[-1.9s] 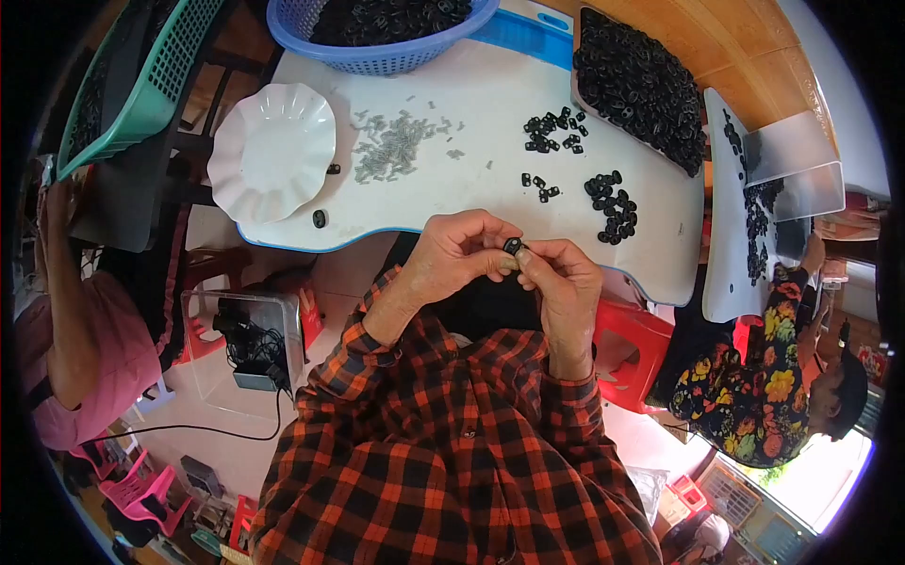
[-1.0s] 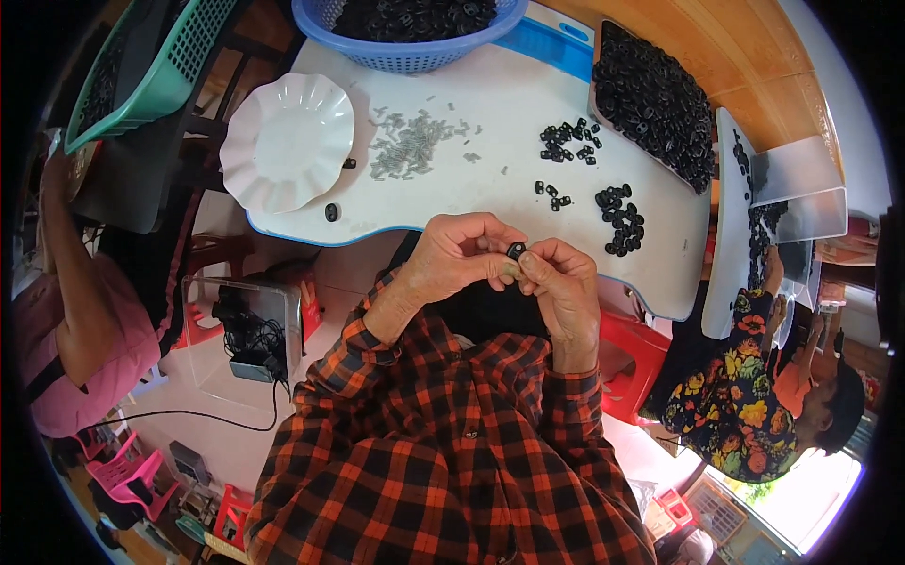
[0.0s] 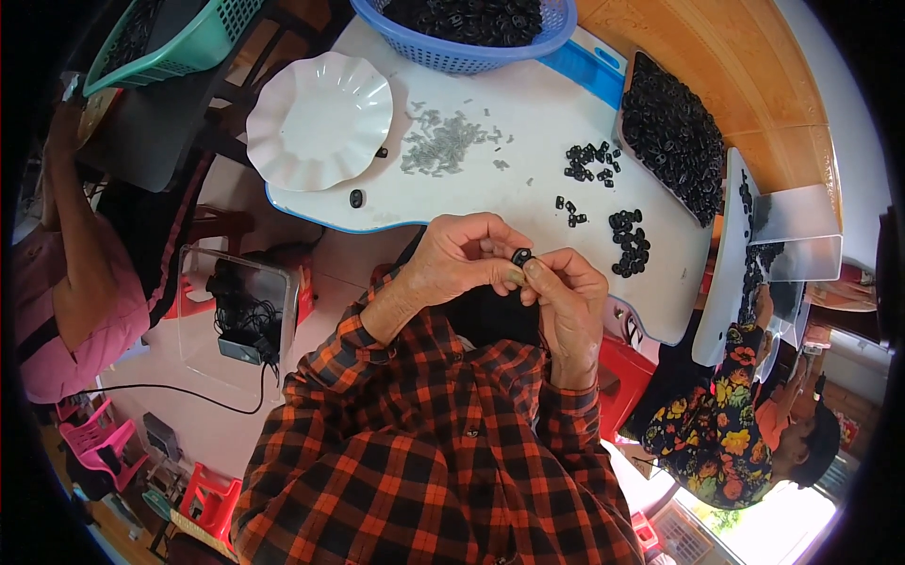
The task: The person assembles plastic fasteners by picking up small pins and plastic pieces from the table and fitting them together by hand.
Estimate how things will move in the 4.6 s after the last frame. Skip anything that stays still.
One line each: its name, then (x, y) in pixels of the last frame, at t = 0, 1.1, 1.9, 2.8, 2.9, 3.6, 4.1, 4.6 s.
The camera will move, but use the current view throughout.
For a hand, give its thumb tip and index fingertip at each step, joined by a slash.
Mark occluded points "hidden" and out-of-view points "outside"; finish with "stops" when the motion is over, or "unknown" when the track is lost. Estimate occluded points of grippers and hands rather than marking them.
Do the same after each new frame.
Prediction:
black oval plastic fastener: (522, 257) (513, 260) (526, 271) (551, 286) (555, 288) (598, 303) (597, 315) (593, 331)
left hand: (516, 271)/(525, 246) (506, 269)/(517, 247) (520, 290)/(532, 260) (549, 305)/(558, 280) (550, 306)/(562, 282) (591, 317)/(605, 293) (591, 328)/(609, 306) (586, 343)/(601, 322)
right hand: (536, 265)/(534, 264) (527, 270)/(524, 269) (540, 280)/(534, 273) (565, 296)/(558, 296) (568, 298)/(561, 297) (610, 316)/(599, 310) (610, 327)/(601, 321) (605, 341)/(593, 338)

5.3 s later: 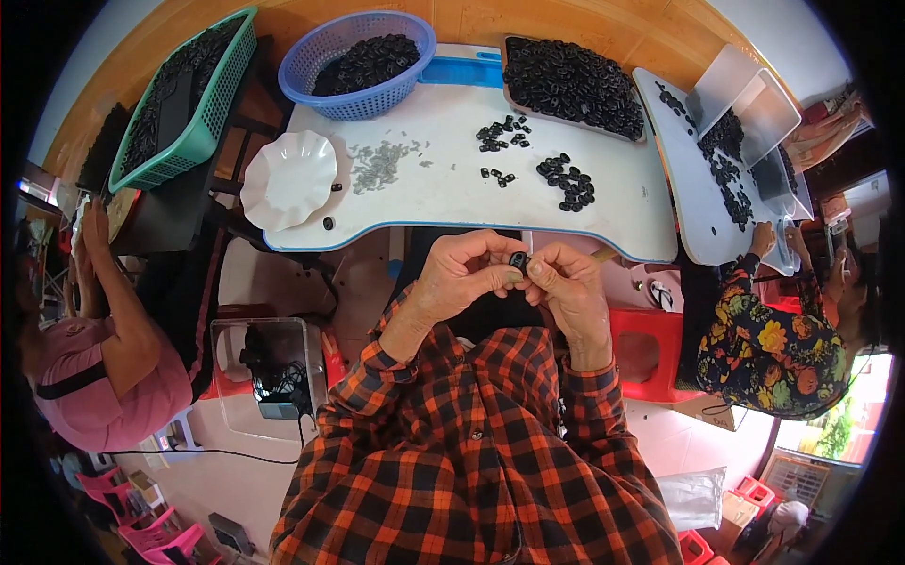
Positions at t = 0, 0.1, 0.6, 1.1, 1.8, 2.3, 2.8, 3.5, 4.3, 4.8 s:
black oval plastic fastener: (519, 261) (517, 261) (511, 262) (505, 266) (467, 216) hidden hidden hidden hidden hidden
small black plastic buckle piece: (502, 182) (502, 182) (502, 182) (502, 182) (502, 182) (502, 182) (502, 182) (502, 188) (483, 210) (467, 215)
left hand: (515, 274)/(522, 250) (513, 274)/(520, 251) (509, 275)/(516, 252) (507, 279)/(513, 258) (471, 227)/(474, 211) (380, 70)/(371, 67) (452, 204)/(449, 199) (449, 208)/(445, 201) (466, 217)/(469, 215) (462, 217)/(467, 224)
right hand: (536, 262)/(528, 267) (532, 261)/(525, 267) (526, 261)/(521, 267) (514, 262)/(515, 272) (502, 261)/(499, 265) (505, 266)/(504, 267) (518, 201)/(519, 193) (508, 195)/(510, 192) (490, 213)/(490, 213) (477, 222)/(474, 219)

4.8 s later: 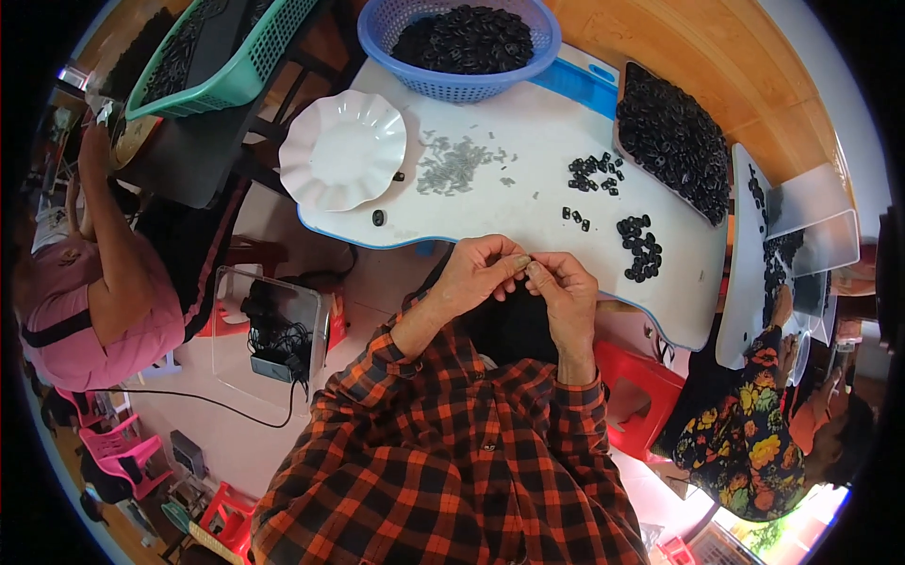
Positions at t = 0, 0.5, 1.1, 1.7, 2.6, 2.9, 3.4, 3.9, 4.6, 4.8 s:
small black plastic buckle piece: (530, 260) (523, 261) (522, 262) (521, 262) (538, 248) (544, 247) (550, 250) (536, 257) stops
left hand: (522, 257)/(524, 263) (464, 204)/(463, 194) (456, 200)/(462, 187) (457, 204)/(457, 196) (530, 265)/(536, 274) (533, 276)/(540, 270) (529, 261)/(538, 263) (517, 246)/(531, 255) (520, 252)/(533, 259) (523, 258)/(533, 265)

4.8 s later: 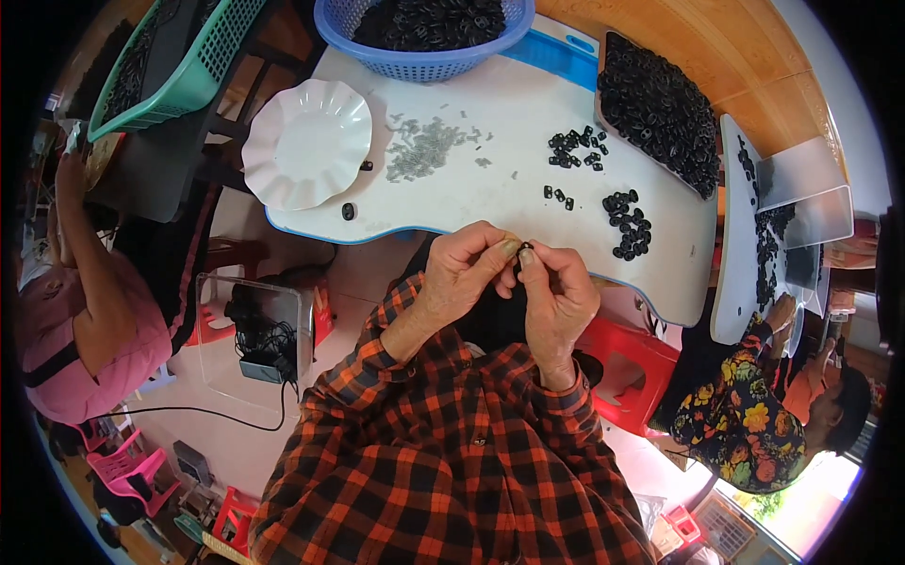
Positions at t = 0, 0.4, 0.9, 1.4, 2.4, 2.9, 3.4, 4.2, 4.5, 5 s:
left hand: (508, 245)/(520, 251) (508, 250)/(518, 247) (501, 238)/(518, 247) (503, 240)/(517, 250) (509, 245)/(519, 257) (506, 243)/(517, 240) (506, 240)/(519, 237) (502, 241)/(513, 225) (502, 244)/(512, 235) (506, 244)/(516, 241)

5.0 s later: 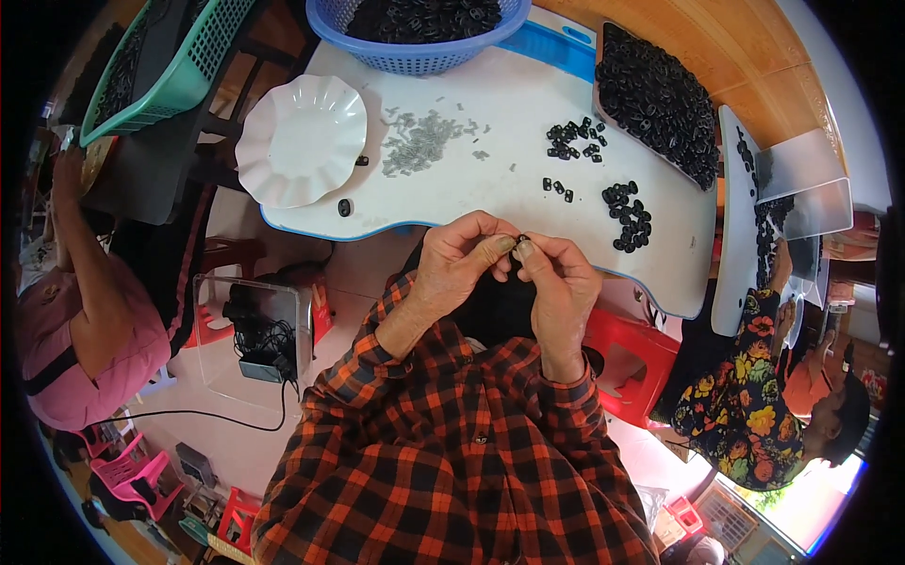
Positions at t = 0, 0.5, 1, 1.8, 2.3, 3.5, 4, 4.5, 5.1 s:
small black plastic buckle piece: (522, 240) (520, 244) (520, 242) (515, 242) (523, 242) (519, 238) (523, 244) (527, 253) (534, 264)
left hand: (506, 238)/(516, 235) (505, 240)/(514, 235) (503, 238)/(509, 230) (501, 238)/(503, 242) (509, 235)/(514, 242) (504, 237)/(509, 232) (503, 248)/(510, 229) (507, 253)/(514, 244) (522, 262)/(520, 266)
right hand: (530, 248)/(528, 239) (531, 249)/(524, 244) (530, 249)/(525, 240) (524, 249)/(522, 241) (526, 253)/(531, 245) (529, 246)/(524, 238) (531, 252)/(529, 239) (536, 261)/(531, 248) (540, 277)/(544, 266)

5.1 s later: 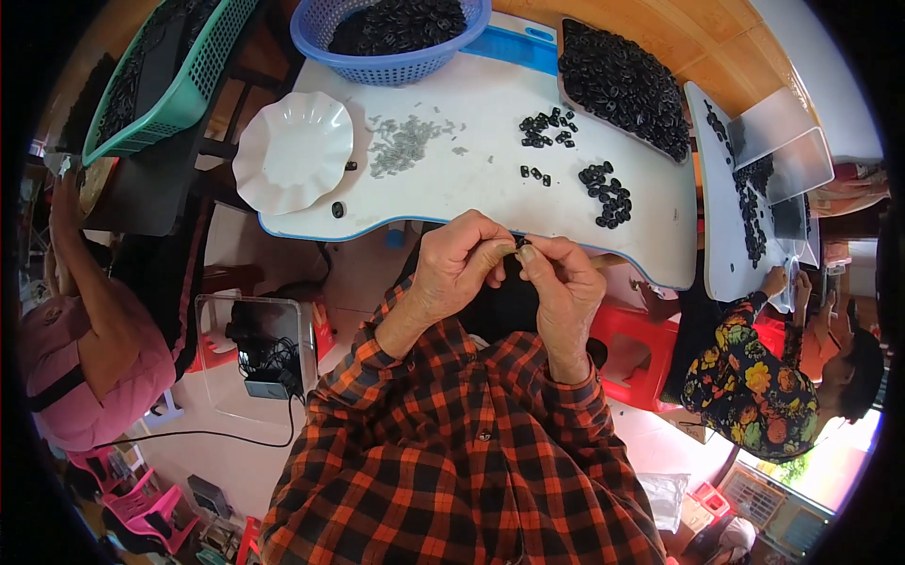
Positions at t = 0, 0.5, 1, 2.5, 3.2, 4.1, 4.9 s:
small black plastic buckle piece: (519, 242) (531, 247) (534, 262) (532, 242) (525, 227) stops
left hand: (507, 241)/(505, 246) (519, 247)/(517, 254) (529, 249)/(525, 256) (517, 234)/(524, 243) (500, 215)/(516, 227) (503, 209)/(519, 226) (510, 217)/(517, 228)
right hand: (526, 253)/(529, 243) (535, 260)/(539, 251) (539, 269)/(545, 258) (539, 253)/(541, 242) (532, 233)/(531, 225) (525, 234)/(527, 226) (524, 233)/(526, 230)

